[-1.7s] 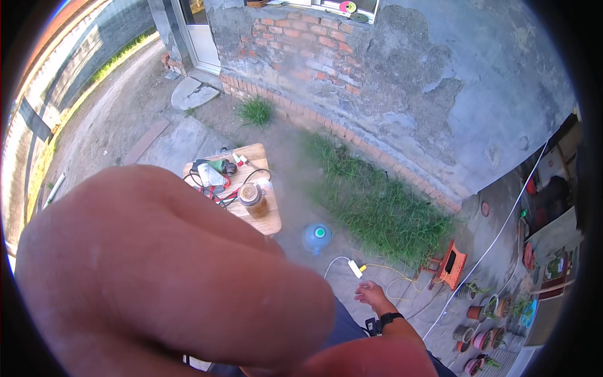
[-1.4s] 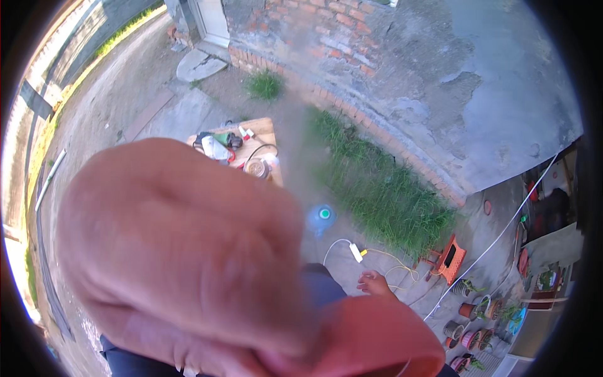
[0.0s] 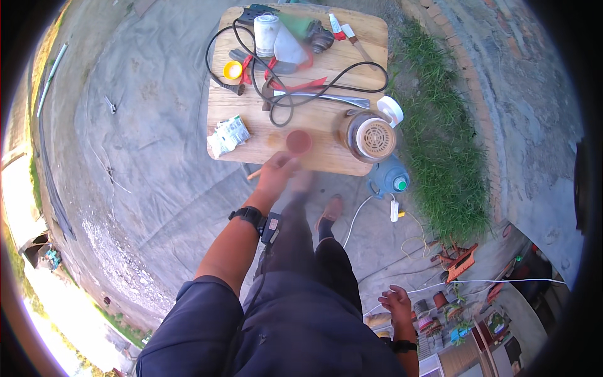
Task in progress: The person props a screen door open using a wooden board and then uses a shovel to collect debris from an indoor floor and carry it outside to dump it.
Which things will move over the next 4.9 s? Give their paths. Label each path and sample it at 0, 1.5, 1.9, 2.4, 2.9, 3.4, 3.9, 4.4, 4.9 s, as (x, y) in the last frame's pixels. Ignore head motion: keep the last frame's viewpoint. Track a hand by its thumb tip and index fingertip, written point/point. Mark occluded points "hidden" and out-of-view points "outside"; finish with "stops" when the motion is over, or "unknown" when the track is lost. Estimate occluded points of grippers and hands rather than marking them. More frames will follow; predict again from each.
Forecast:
left hand: (295, 158)/(296, 156) (278, 305)/(275, 298) (272, 314)/(270, 306) (257, 330)/(257, 324) (270, 336)/(273, 331) (272, 338)/(275, 333) (269, 352)/(271, 347) (250, 358)/(255, 354) (235, 357)/(239, 353)
right hand: (390, 291)/(391, 285) (417, 232)/(418, 222) (367, 238)/(368, 228) (267, 254)/(269, 240) (190, 268)/(191, 257) (187, 285)/(187, 276) (186, 316)/(185, 308) (176, 324)/(175, 319) (173, 334)/(173, 330)

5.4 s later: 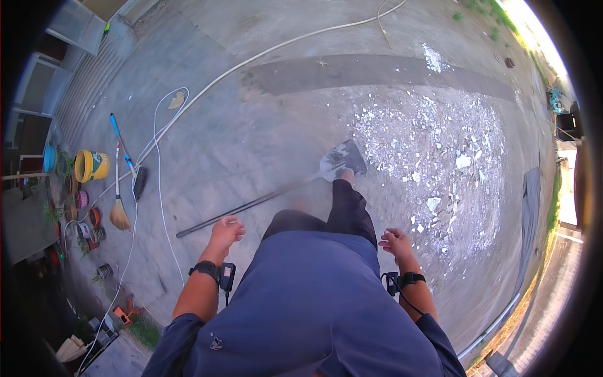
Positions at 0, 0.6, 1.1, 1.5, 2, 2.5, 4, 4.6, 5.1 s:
long black-handled shovel: (271, 195) (271, 195) (271, 195) (271, 195) (283, 232) (287, 234) (356, 92) (345, 70) (274, 27)
left hand: (240, 220)/(238, 217) (263, 238)/(257, 238) (262, 263)/(257, 271) (239, 263)/(239, 276) (222, 262)/(230, 267) (223, 276)/(228, 277) (240, 163)/(242, 162) (211, 214)/(219, 217) (138, 165)/(142, 169)
right hand: (387, 231)/(385, 229) (396, 167)/(393, 167) (402, 151)/(400, 151) (377, 162)/(377, 162) (372, 177)/(372, 175) (364, 179)/(366, 178) (313, 111)/(321, 106) (275, 48)/(281, 44) outside

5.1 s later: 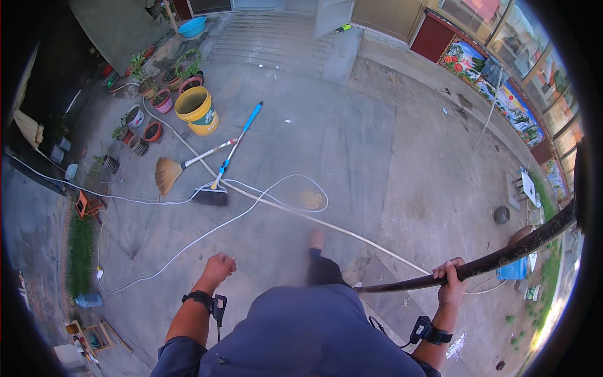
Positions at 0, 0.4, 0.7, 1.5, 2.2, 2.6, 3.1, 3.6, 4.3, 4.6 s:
long black-handled shovel: (424, 282) (415, 187) (403, 146) (347, 55) (306, 5) outside outside outside outside outside
left hand: (233, 257)/(232, 261) (244, 225)/(244, 229) (248, 179)/(248, 184) (238, 90)/(237, 96) (237, 54)/(237, 58) (239, 32)/(239, 34) (245, 20)/(244, 23) (249, 10)/(248, 12) outside outside
right hand: (447, 262)/(449, 266) (431, 143)/(435, 147) (404, 92)/(408, 95) (333, 14)/(336, 15) outside outside outside outside outside outside

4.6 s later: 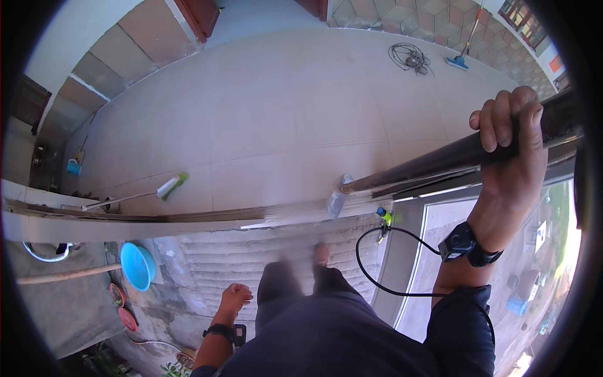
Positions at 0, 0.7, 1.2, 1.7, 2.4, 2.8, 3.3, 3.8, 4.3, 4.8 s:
long black-handled shovel: (424, 167) outside outside outside outside outside outside outside outside outside
left hand: (246, 286)/(246, 287) (233, 257)/(237, 260) (246, 257)/(248, 261) (247, 181)/(246, 184) (247, 41)/(247, 48) (269, 20)/(272, 27) (271, 7)/(275, 11) outside/(279, 4) outside/(286, 1) outside/(288, 2)
right hand: (535, 101)/(511, 113) outside outside outside outside outside outside outside outside outside

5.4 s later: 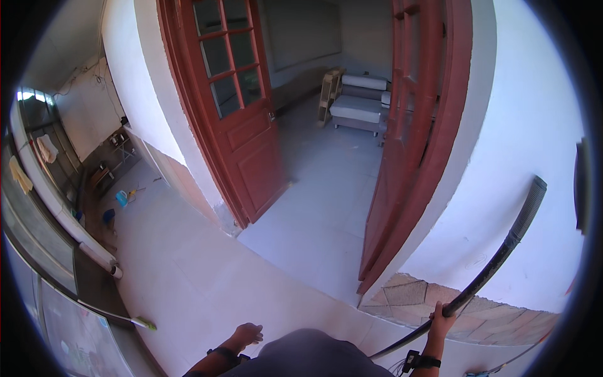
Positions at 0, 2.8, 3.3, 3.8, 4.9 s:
left hand: (260, 325)/(260, 330) outside outside unknown

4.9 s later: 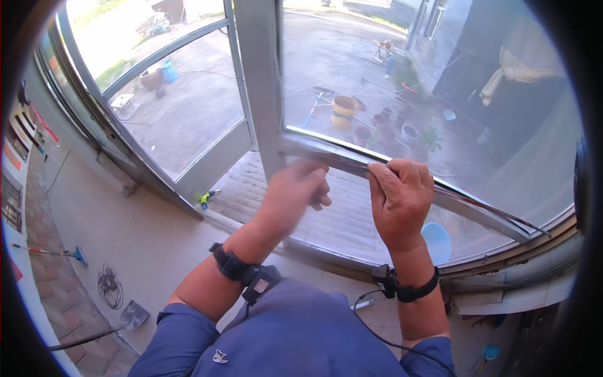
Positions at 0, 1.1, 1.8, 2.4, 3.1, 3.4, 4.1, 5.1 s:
long thin dark trim strip: (438, 187) (431, 192) (432, 195) (432, 194) (433, 199) (433, 199) (435, 205) (429, 200)
left hand: (321, 170)/(326, 172) (319, 176)/(320, 173) (331, 166)/(331, 164) (323, 184)/(323, 179) (341, 170)/(340, 169) (344, 169)/(341, 170) (349, 168)/(350, 168) (341, 173)/(345, 166)
right hand: (377, 175)/(376, 168) (369, 181)/(371, 175) (368, 183)/(371, 179) (369, 183)/(371, 178) (370, 184)/(374, 179) stops

